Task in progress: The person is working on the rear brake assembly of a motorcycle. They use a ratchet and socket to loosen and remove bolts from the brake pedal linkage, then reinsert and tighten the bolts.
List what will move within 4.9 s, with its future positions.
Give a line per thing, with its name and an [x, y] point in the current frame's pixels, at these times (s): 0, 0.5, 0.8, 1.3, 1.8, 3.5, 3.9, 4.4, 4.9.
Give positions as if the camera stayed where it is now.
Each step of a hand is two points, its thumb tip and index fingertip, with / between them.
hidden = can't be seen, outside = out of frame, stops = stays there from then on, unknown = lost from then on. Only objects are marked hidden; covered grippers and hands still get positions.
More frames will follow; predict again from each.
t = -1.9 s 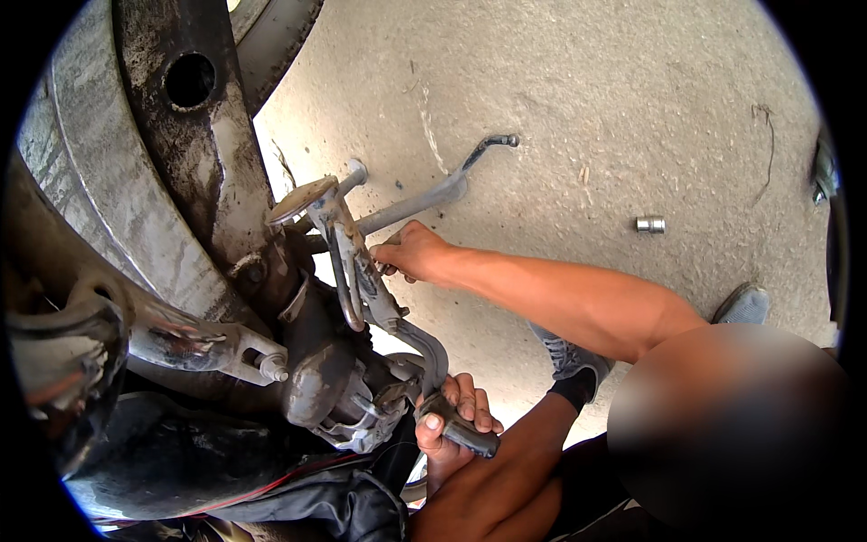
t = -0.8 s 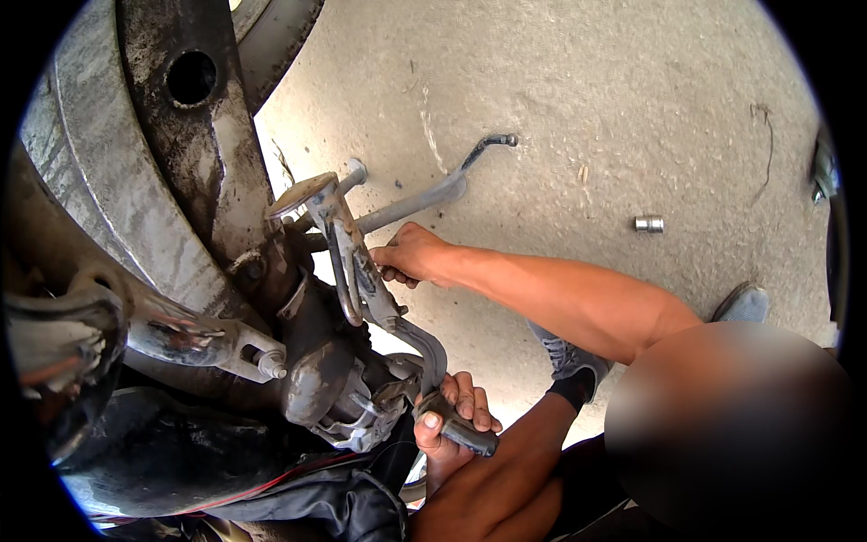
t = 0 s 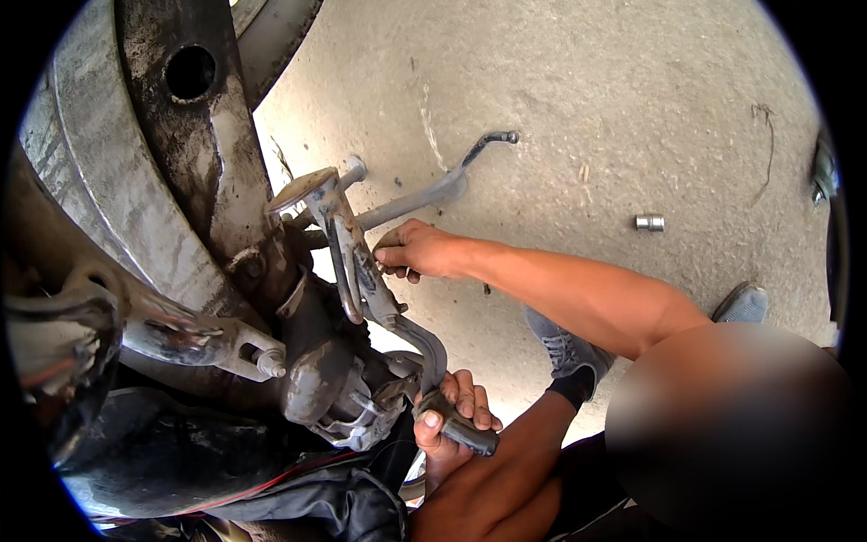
slim metal socket driver: [383, 267] [385, 265] hidden hidden hidden hidden hidden [469, 304] [471, 303]
small dark bolt: [486, 289] [486, 289] [486, 289] [486, 289] [486, 289] hidden [461, 285] [479, 333] [472, 332]
left hand: [428, 415]/[454, 399] [428, 414]/[454, 398] [428, 415]/[453, 398] [429, 414]/[453, 398] [428, 413]/[452, 397] [509, 427]/[519, 402] [505, 394]/[514, 380] [481, 334]/[486, 330] [469, 343]/[477, 329]
right hand: [377, 255]/[385, 270] [374, 251]/[390, 267] [374, 253]/[388, 263] [373, 257]/[392, 272] [372, 262]/[390, 275] [481, 291]/[479, 288] [482, 290]/[482, 284] [463, 321]/[478, 324] [469, 319]/[480, 327]

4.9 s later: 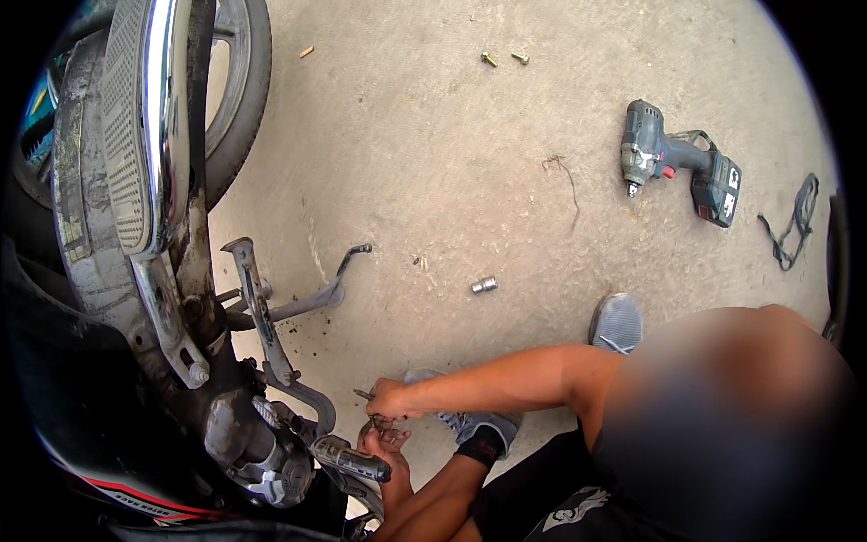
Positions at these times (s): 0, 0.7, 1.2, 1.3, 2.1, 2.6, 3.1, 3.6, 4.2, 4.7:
slim metal socket driver: [366, 396] [367, 403] [366, 402] [369, 400] [372, 398] [374, 401] [348, 373] [348, 381] [335, 388] [306, 364]
small dark bolt: [373, 421] [362, 420] [360, 420] [364, 414] [367, 413] [369, 415] [333, 385] [324, 391] [320, 396] [289, 374]
left hand: [371, 430]/[376, 419] [356, 430]/[365, 426] [356, 428]/[365, 425] [358, 427]/[367, 424] [360, 426]/[368, 421] [361, 425]/[370, 419] [385, 426]/[390, 419] [394, 407]/[382, 390] [397, 415]/[392, 414] [428, 483]/[425, 455]
right hand: [367, 410]/[378, 416] [370, 408]/[381, 403] [369, 405]/[381, 399] [373, 405]/[385, 398] [376, 401]/[384, 395] [376, 399]/[378, 391] [347, 360]/[350, 358] [340, 369]/[338, 382] [342, 378]/[335, 381] [318, 359]/[312, 359]

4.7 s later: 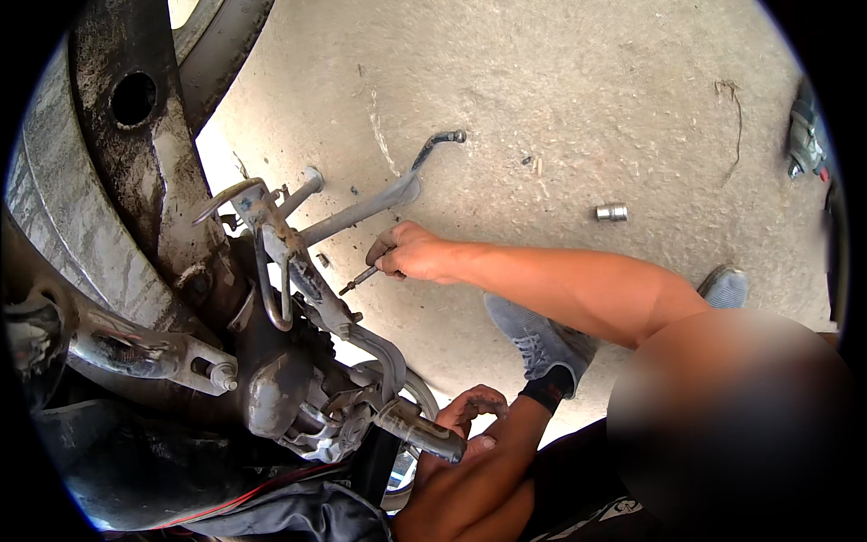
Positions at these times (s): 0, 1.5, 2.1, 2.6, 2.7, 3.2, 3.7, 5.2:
slim metal socket driver: [367, 272] [348, 263] [319, 271] [311, 273] [310, 273] hidden hidden hidden
small dark bolt: [347, 289] [325, 285] [303, 287] hidden hidden hidden hidden hidden
left hand: [495, 443]/[497, 404] [322, 456]/[284, 448] [332, 465]/[269, 441] [342, 469]/[275, 442] [341, 469]/[275, 442] [343, 464]/[278, 436] stops
right hand: [383, 268]/[375, 264] [355, 250]/[355, 249] [326, 256]/[328, 249] [313, 262]/[317, 257] [310, 265]/[314, 261] [305, 263]/[310, 266] [301, 265]/[302, 265] [267, 250]/[284, 267]

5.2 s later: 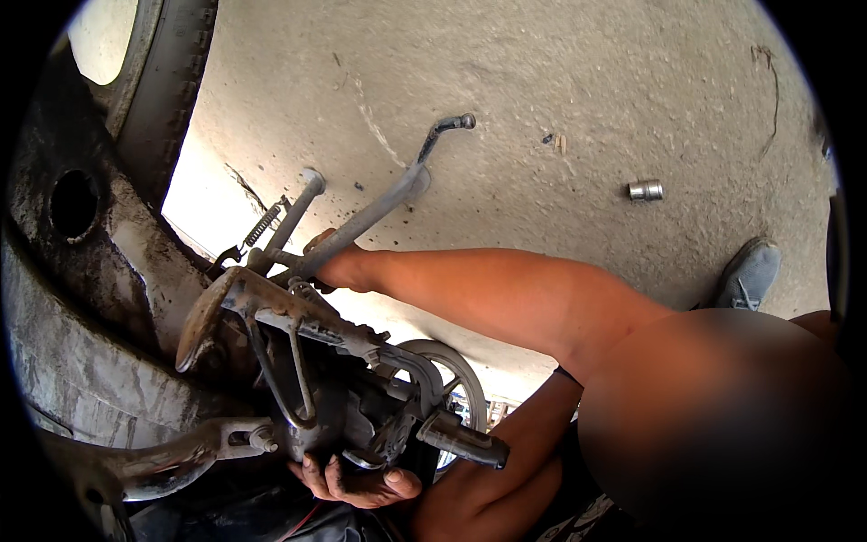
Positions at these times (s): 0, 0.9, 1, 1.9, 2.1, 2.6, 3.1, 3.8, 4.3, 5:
left hand: [389, 473]/[324, 458] [391, 471]/[331, 455] [390, 471]/[330, 455] [392, 470]/[331, 454] [392, 471]/[332, 454] [394, 470]/[333, 454] [394, 470]/[333, 452] [396, 470]/[335, 452] stops
right hand: [280, 265]/[301, 276] [295, 260]/[313, 270] [294, 255]/[311, 268] [291, 255]/[308, 272] [294, 261]/[312, 274] [289, 264]/[311, 270] [285, 258]/[307, 269] [304, 262]/[312, 273] [295, 258]/[305, 271] [301, 267]/[312, 277]

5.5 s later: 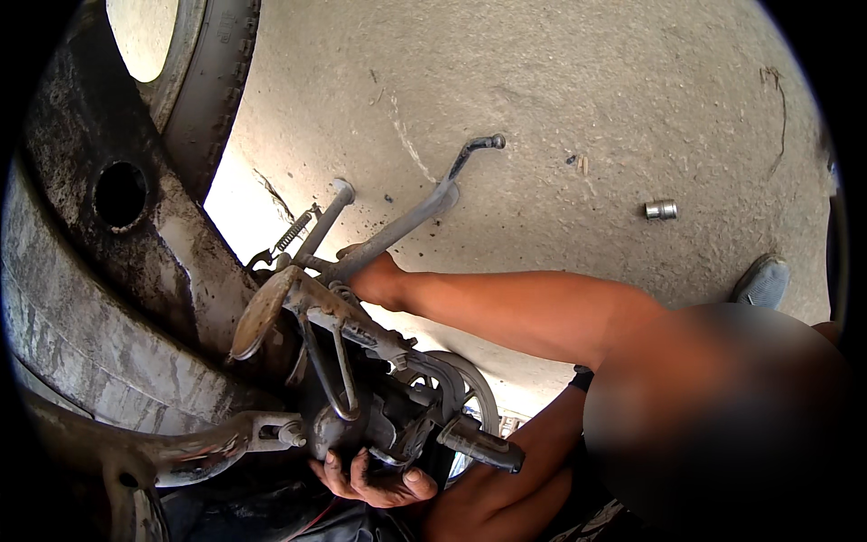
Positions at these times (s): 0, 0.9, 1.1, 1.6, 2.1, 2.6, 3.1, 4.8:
right hand: [324, 272]/[339, 281] [315, 272]/[330, 276] [313, 265]/[329, 280] [341, 279]/[343, 279] [338, 279]/[339, 273] [333, 269]/[340, 272] stops

